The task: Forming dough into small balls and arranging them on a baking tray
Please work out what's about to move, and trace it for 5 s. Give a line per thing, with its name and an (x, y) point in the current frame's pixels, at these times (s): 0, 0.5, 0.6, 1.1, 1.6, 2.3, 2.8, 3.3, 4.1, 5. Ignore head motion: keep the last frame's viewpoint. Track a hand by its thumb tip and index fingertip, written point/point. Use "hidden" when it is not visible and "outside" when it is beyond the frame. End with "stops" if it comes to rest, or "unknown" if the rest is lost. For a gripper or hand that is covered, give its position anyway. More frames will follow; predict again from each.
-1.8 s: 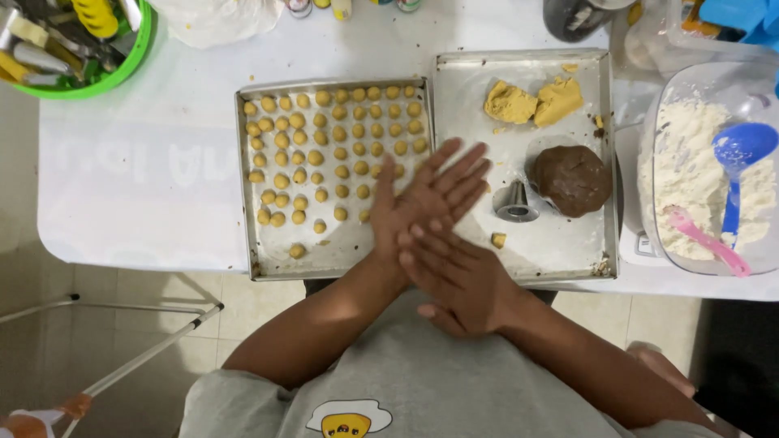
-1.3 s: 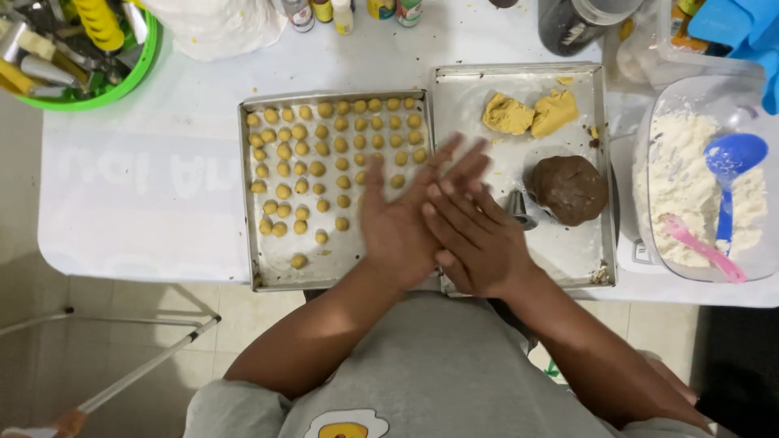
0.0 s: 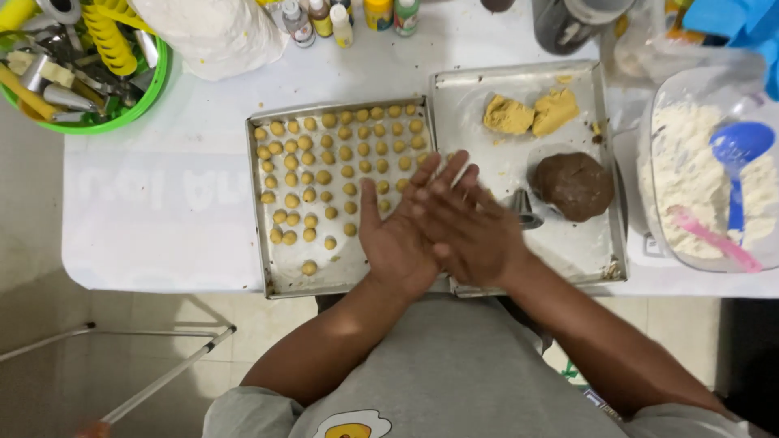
small yellow dough piece: (505, 244) (505, 244) (505, 244) (507, 245) (493, 206) hidden hidden hidden hidden hidden
left hand: (362, 182)/(436, 153) (414, 226)/(434, 208) (403, 247)/(438, 211) (406, 249)/(425, 227) (405, 227)/(411, 216) (386, 217)/(384, 196) (346, 169)/(408, 136) (324, 167)/(413, 121) (377, 177)/(487, 158) (405, 195)/(487, 184)
right hand: (432, 249)/(412, 208) (590, 245)/(564, 209) (604, 244)/(575, 212) (504, 247)/(507, 236) (495, 213)/(490, 203) (452, 163)/(449, 146) (380, 302)/(357, 263) (432, 269)/(405, 235) (372, 309)/(341, 231) (401, 250)/(393, 157)

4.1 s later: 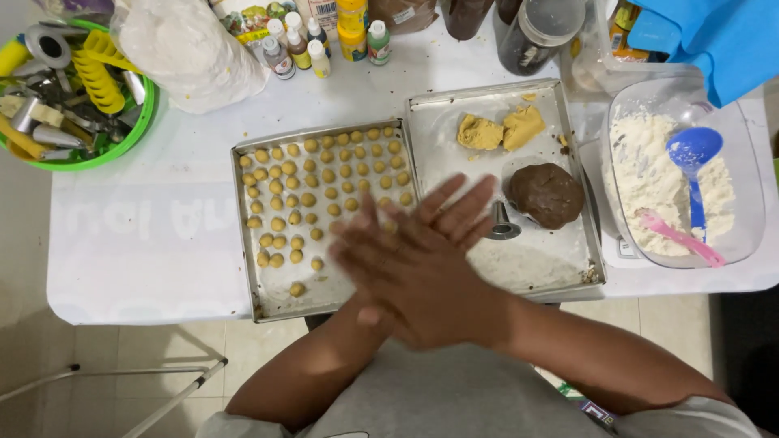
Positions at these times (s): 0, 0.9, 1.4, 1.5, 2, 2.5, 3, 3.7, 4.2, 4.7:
left hand: (360, 197)/(460, 173) (388, 213)/(465, 198) (435, 231)/(418, 253) (401, 254)/(398, 251) (391, 263)/(395, 264) (416, 270)/(423, 262) (417, 265)/(418, 253) (419, 268)/(420, 258) (421, 271)/(417, 259) (414, 257)/(411, 245)
right hand: (357, 320)/(326, 248) (385, 264)/(373, 177) (462, 207)/(453, 184) (477, 206)/(466, 185) (472, 220)/(460, 207) (474, 223)/(460, 212) (481, 224)/(468, 214) (479, 230)/(468, 218) (500, 230)/(486, 226) (478, 209)/(475, 199)

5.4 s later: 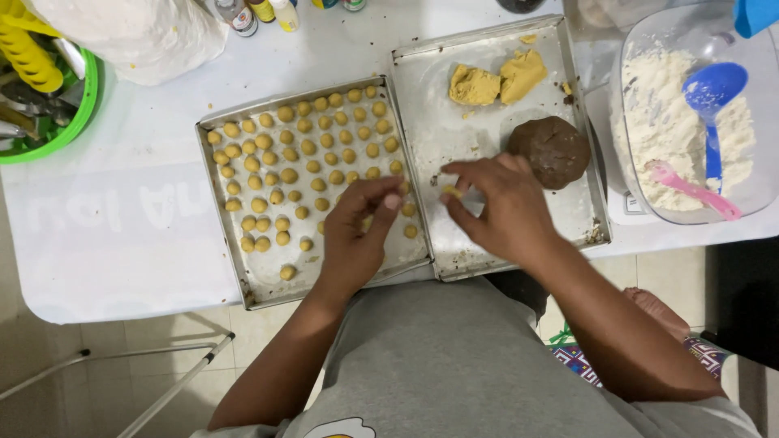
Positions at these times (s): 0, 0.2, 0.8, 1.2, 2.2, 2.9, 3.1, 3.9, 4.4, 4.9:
small yellow dough piece: (449, 191) hidden hidden hidden hidden hidden (423, 208) (306, 219) (323, 260) (339, 253)
left hand: (394, 197)/(401, 178) (339, 168)/(410, 135) (366, 142)/(439, 106) (381, 150)/(470, 136) (326, 165)/(398, 128) (344, 163)/(418, 123) (359, 163)/(428, 134) (311, 230)/(298, 208) (322, 269)/(320, 257) (366, 254)/(366, 248)
right hand: (450, 199)/(445, 177) (399, 235)/(389, 215) (397, 327)/(368, 256) (413, 284)/(381, 229) (373, 250)/(348, 218) (409, 235)/(394, 194) (422, 213)/(412, 195) (467, 217)/(468, 196) (481, 225)/(476, 223) (490, 227)/(477, 230)

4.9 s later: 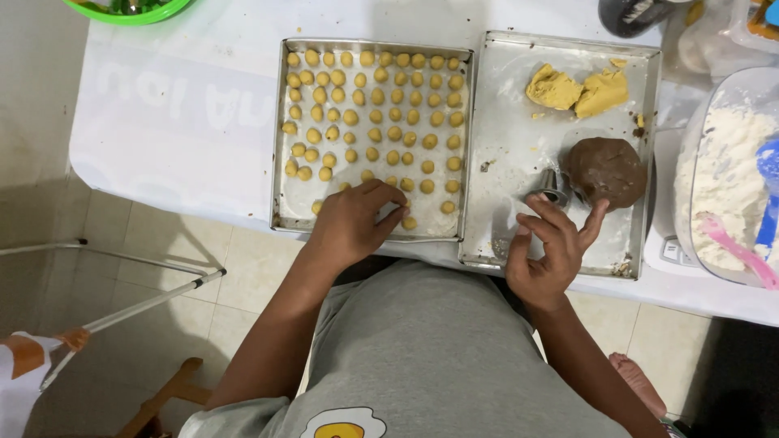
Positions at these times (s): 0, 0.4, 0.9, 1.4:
small yellow dough piece: (378, 201) (390, 201) (405, 200) (405, 200)
left hand: (401, 211)/(403, 205) (407, 218)/(407, 212) (352, 193)/(354, 182) (370, 162)/(373, 157)
right hand: (528, 223)/(516, 220) (529, 224)/(518, 220) (533, 223)/(531, 218) (549, 210)/(567, 185)

